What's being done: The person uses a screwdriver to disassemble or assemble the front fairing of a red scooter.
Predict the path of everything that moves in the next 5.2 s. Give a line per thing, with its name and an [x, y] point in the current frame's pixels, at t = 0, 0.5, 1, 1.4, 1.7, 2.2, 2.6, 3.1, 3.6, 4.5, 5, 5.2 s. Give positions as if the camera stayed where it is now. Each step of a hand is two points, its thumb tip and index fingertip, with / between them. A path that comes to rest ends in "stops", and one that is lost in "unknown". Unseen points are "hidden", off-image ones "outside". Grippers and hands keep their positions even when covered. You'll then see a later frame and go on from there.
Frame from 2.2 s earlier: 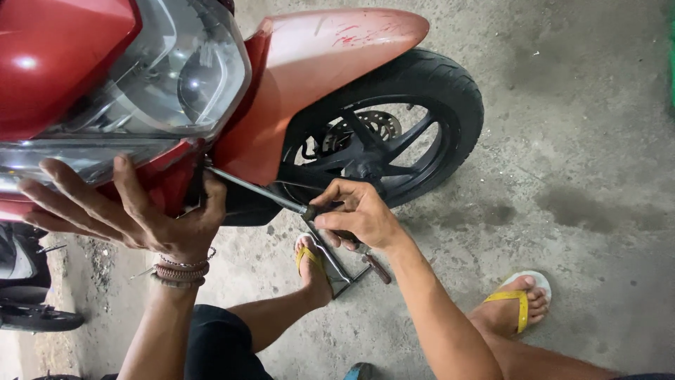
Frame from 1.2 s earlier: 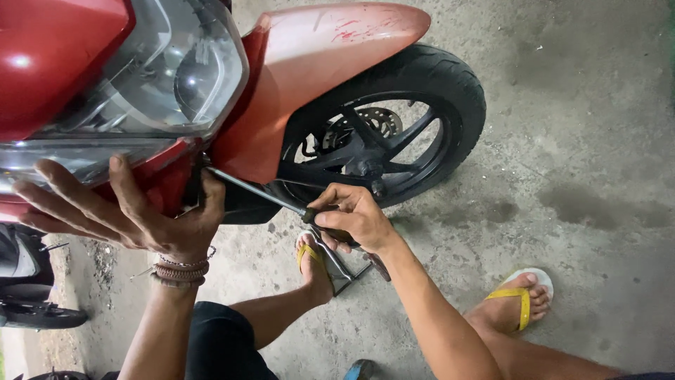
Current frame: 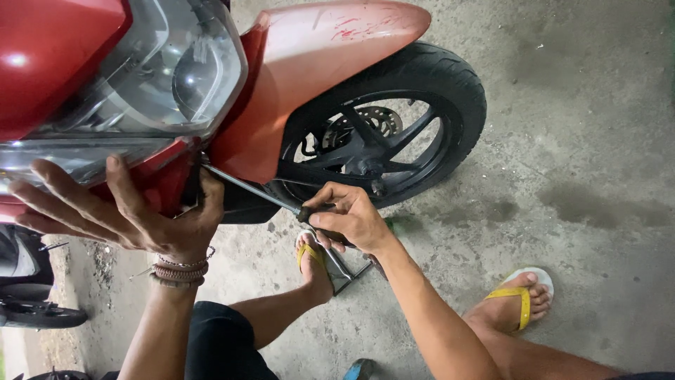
long screwdriver with black and yellow handle: [285, 205] [285, 204] [287, 202] [290, 202] [299, 192] [307, 191] [311, 182] [297, 194] [307, 199] [304, 196] stops
left hand: [193, 170]/[125, 167] [195, 169]/[124, 165] [201, 166]/[124, 160] [202, 165]/[130, 160] [198, 168]/[94, 181] [269, 196]/[279, 192] [229, 177]/[234, 157] [222, 177]/[220, 158] [212, 221]/[203, 190] [203, 215]/[209, 172] [200, 215]/[205, 170] [199, 216]/[204, 171]
right hand: [315, 220]/[309, 213] [315, 219]/[310, 212] [318, 218]/[311, 212] [320, 218]/[315, 212] [324, 215]/[311, 197] [339, 211]/[330, 188] [337, 209]/[332, 184] [327, 221]/[323, 195] [340, 223]/[334, 200] [333, 221]/[328, 196] stops

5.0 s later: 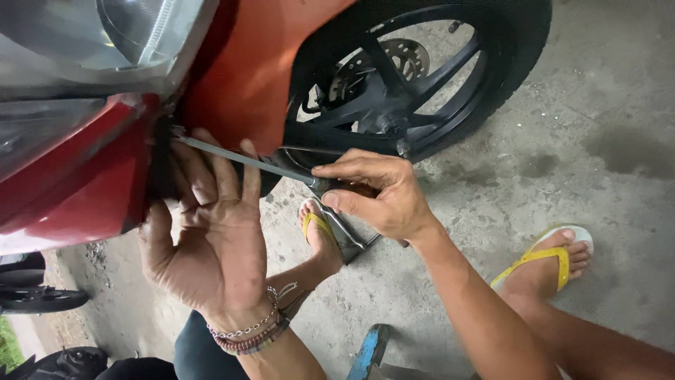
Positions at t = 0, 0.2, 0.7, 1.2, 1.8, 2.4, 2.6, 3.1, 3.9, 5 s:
long screwdriver with black and yellow handle: [291, 174] [290, 174] [289, 178] [291, 181] [293, 183] [300, 177] [295, 189] [332, 216] [251, 185] [248, 168]
left hand: [158, 207]/[162, 149] [156, 209]/[160, 150] [160, 211]/[167, 154] [160, 211]/[167, 156] [175, 202]/[182, 150] [354, 240]/[373, 221] [358, 236]/[371, 219] [281, 203]/[276, 195] [114, 165]/[110, 169] [142, 156]/[77, 201]
right hand: [329, 204]/[320, 175] [326, 204]/[317, 175] [324, 207]/[318, 178] [330, 212]/[316, 182] [303, 201]/[290, 172] [229, 139]/[229, 135] [226, 152]/[225, 149] [252, 212]/[261, 180] [185, 170]/[186, 142] [164, 155]/[153, 137]

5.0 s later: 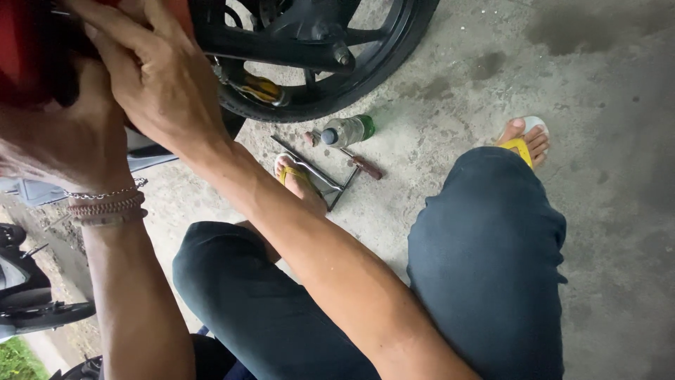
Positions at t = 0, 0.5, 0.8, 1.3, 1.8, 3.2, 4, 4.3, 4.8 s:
long screwdriver with black and yellow handle: [179, 55] [184, 56] [195, 57] [251, 57] [236, 89] [256, 108] [244, 120] [243, 117] [263, 111]
right hand: [91, 35]/[72, 2] [100, 38]/[77, 6] [100, 32]/[80, 5] [162, 26]/[156, 20] [169, 61]/[164, 50] [292, 120]/[305, 140] [268, 116]/[272, 146] [270, 114]/[276, 137] [304, 136]/[306, 120]

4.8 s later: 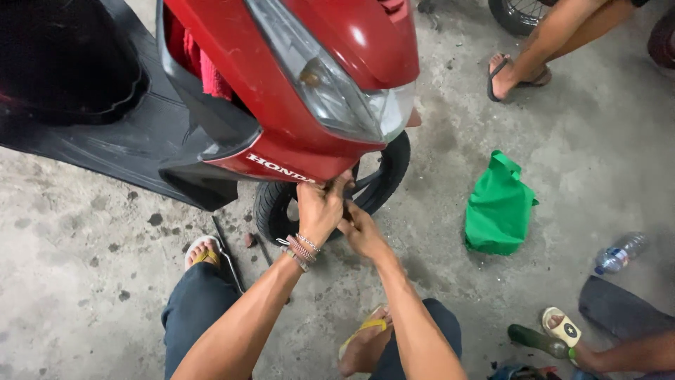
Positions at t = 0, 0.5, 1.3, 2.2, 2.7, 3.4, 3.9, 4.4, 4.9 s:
left hand: [348, 173]/[353, 180] [345, 174]/[354, 186] [350, 170]/[333, 145] stops
right hand: [334, 225]/[333, 215] [333, 223]/[338, 225] [325, 224]/[326, 223] [318, 217]/[323, 226] [322, 217]/[327, 224] [319, 217]/[323, 220] [333, 224]/[324, 214] [339, 221]/[335, 210] [320, 218]/[331, 229]

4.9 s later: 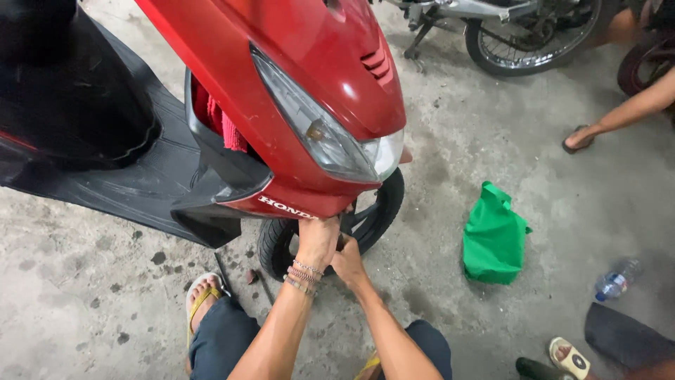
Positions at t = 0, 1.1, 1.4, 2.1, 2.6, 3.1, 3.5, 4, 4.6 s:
right hand: [318, 241]/[328, 252] [324, 238]/[327, 237] [328, 239]/[332, 226] [330, 241]/[327, 237] [325, 248]/[329, 257] [321, 239]/[330, 254] [316, 240]/[329, 249] stops

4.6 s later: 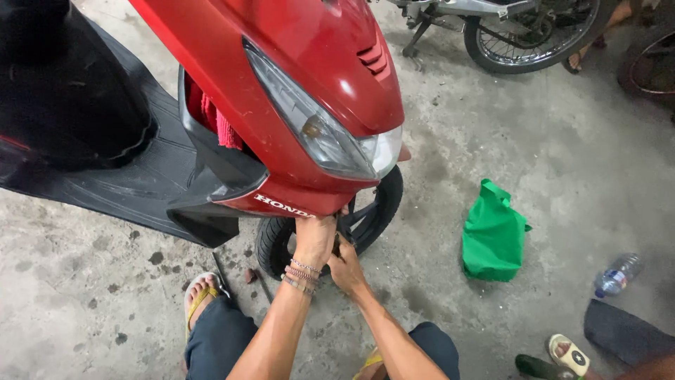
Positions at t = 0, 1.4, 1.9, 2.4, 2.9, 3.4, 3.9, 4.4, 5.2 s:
long screwdriver with black and yellow handle: [337, 236] [337, 236] [333, 229] [343, 229] [347, 220] [360, 221] [343, 222] [341, 216] [339, 218]
left hand: [342, 199]/[321, 174] [341, 204]/[318, 178] [340, 206]/[320, 178] [335, 214]/[326, 188] [332, 217]/[332, 197] [329, 165]/[346, 147] [317, 162]/[328, 150] [313, 173]/[340, 157] [308, 176]/[340, 160]
right hand: [321, 245]/[325, 248] [318, 236]/[315, 219] [322, 234]/[319, 226] [331, 239]/[328, 238] [346, 232]/[342, 221] [347, 242]/[362, 223] [345, 243]/[348, 226] [340, 233]/[348, 218] [340, 235]/[343, 220]

